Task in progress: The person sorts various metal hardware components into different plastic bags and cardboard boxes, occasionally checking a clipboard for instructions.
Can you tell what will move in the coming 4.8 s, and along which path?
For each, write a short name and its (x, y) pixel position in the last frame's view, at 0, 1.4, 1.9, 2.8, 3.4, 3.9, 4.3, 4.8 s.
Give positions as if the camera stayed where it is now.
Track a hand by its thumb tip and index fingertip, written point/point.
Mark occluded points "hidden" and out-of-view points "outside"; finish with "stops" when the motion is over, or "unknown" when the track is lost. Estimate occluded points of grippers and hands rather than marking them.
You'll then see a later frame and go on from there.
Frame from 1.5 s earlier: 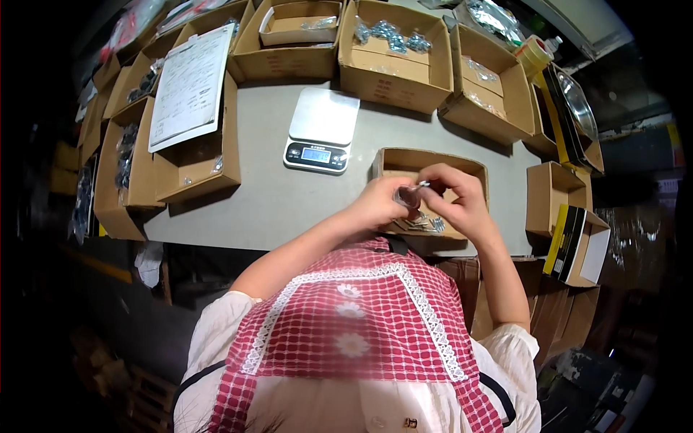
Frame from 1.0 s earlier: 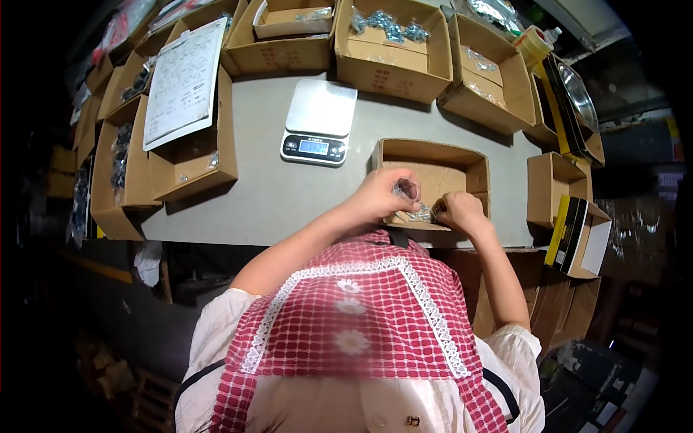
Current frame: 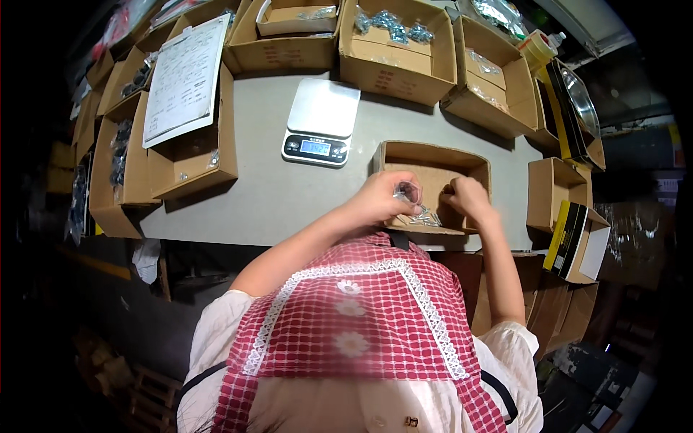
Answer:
right hand: (449, 195)/(455, 190) (434, 216)/(437, 208) (432, 210)/(433, 203) (430, 185)/(433, 177) (429, 199)/(430, 195) (432, 189)/(434, 171) (431, 220)/(434, 203) (434, 208)/(437, 204)

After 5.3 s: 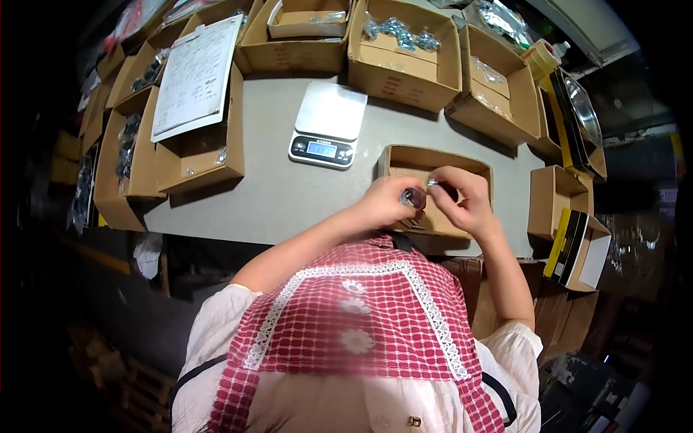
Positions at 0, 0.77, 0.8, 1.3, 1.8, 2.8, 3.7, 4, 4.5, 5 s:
small clear zip bag of screws: (413, 198) (409, 198) (409, 198) (411, 197) (409, 195) (402, 188) (403, 189) (403, 188) (401, 193) (407, 188)
left hand: (420, 213)/(418, 202) (419, 217)/(417, 205) (419, 217)/(417, 205) (420, 214)/(419, 203) (421, 213)/(418, 203) (420, 206)/(417, 196) (421, 204)/(417, 193) (420, 206)/(415, 197) (416, 209)/(420, 192) (405, 184)/(411, 178)
right hand: (437, 186)/(438, 179) (407, 214)/(411, 207) (406, 214)/(411, 207) (436, 182)/(441, 175) (414, 218)/(419, 211) (433, 186)/(437, 180) (428, 179)/(431, 170) (412, 211)/(418, 206) (426, 203)/(420, 186) (426, 184)/(427, 174)

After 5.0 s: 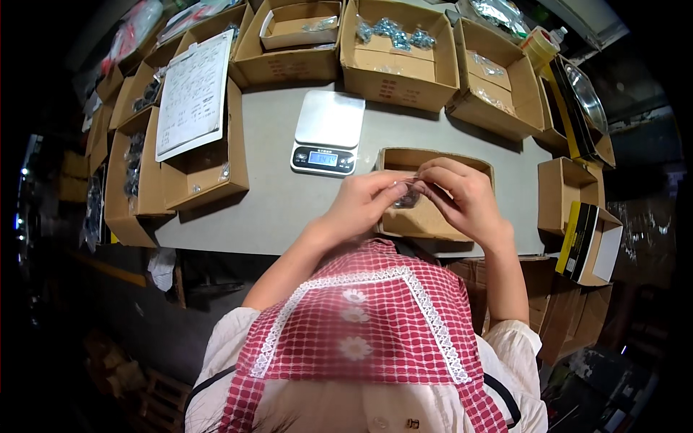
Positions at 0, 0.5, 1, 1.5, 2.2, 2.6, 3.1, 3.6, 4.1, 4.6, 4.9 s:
small clear zip bag of screws: (406, 195) (386, 179) (362, 179) (339, 169) hidden hidden hidden hidden hidden hidden hidden
shallow cardboard box: (436, 195) (436, 195) (436, 195) (436, 195) (434, 200) (438, 202) (440, 164) (365, 146) stops
white digital scale: (328, 132) (328, 132) (328, 132) (328, 132) (328, 132) (325, 131) (336, 140) (360, 201) stops
left hand: (404, 190)/(411, 184) (370, 169)/(370, 166) (366, 172)/(366, 167) (316, 164)/(314, 161) (168, 92)/(170, 94) (299, 147)/(296, 122) (319, 116)/(315, 101) (297, 176)/(304, 169) (296, 226)/(296, 205) (274, 221)/(263, 198) (274, 221)/(262, 198)
right hand: (425, 190)/(424, 179) (403, 175)/(406, 159) (383, 182)/(382, 163) (369, 178)/(366, 164) (464, 202)/(467, 197) (445, 251)/(450, 232) (451, 230)/(453, 216) (399, 198)/(400, 189) (409, 235)/(401, 221) (401, 237)/(395, 214) (400, 238)/(392, 215)

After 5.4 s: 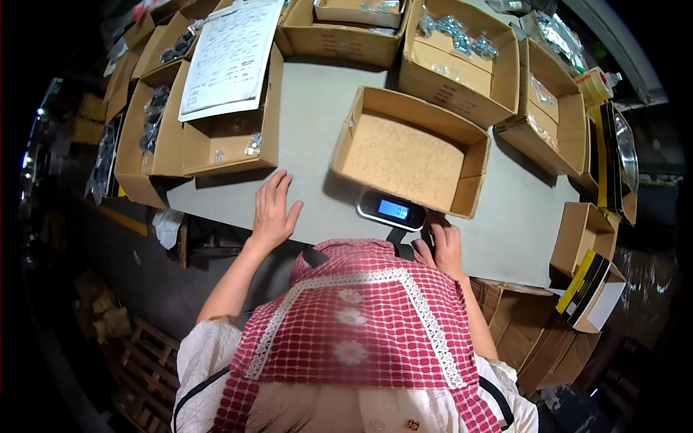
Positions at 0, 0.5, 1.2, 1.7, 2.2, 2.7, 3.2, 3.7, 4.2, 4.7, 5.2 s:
clipboard with paper sheets: (230, 57) (230, 57) (230, 57) (170, 63) (89, 109) (116, 113) (110, 119) stops
clear bag of black caster wheels: (179, 47) (179, 47) (179, 47) (179, 47) (179, 47) (179, 47) (178, 44) (169, 36) (162, 33) stops
small clear bag of silver parts: hidden hidden hidden hidden (208, 22) (208, 22) (208, 22) (208, 22) (212, 18) (196, 32) hidden
left hand: (297, 203)/(289, 176) (296, 204)/(289, 179) (223, 124)/(231, 121) (146, 93)/(162, 80) (84, 134)/(88, 129) (111, 136)/(103, 137) (196, 45)/(188, 35) (189, 25)/(192, 25) (222, 18)/(220, 22) (202, 40)/(210, 35) (199, 38)/(197, 36)
right hand: (419, 241)/(431, 224) (448, 230)/(452, 217) (445, 227)/(448, 211) (469, 240)/(472, 236) (465, 237)/(471, 236) (465, 247)/(476, 240) (461, 254)/(476, 249) (460, 256)/(476, 255) (463, 256)/(479, 262) (464, 261)/(480, 257) (463, 258)/(477, 252)

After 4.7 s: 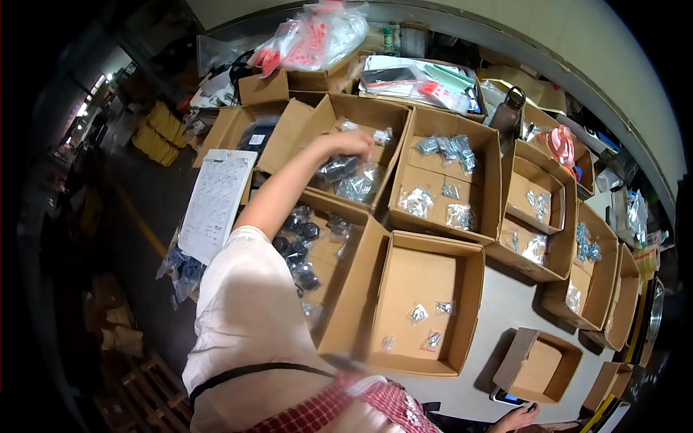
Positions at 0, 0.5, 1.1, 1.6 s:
clear bag of black caster wheels: (338, 168) (338, 168) (330, 166) (320, 151)
left hand: (361, 163)/(368, 158) (352, 154)/(343, 145) (357, 153)/(358, 145) (353, 168)/(353, 168)

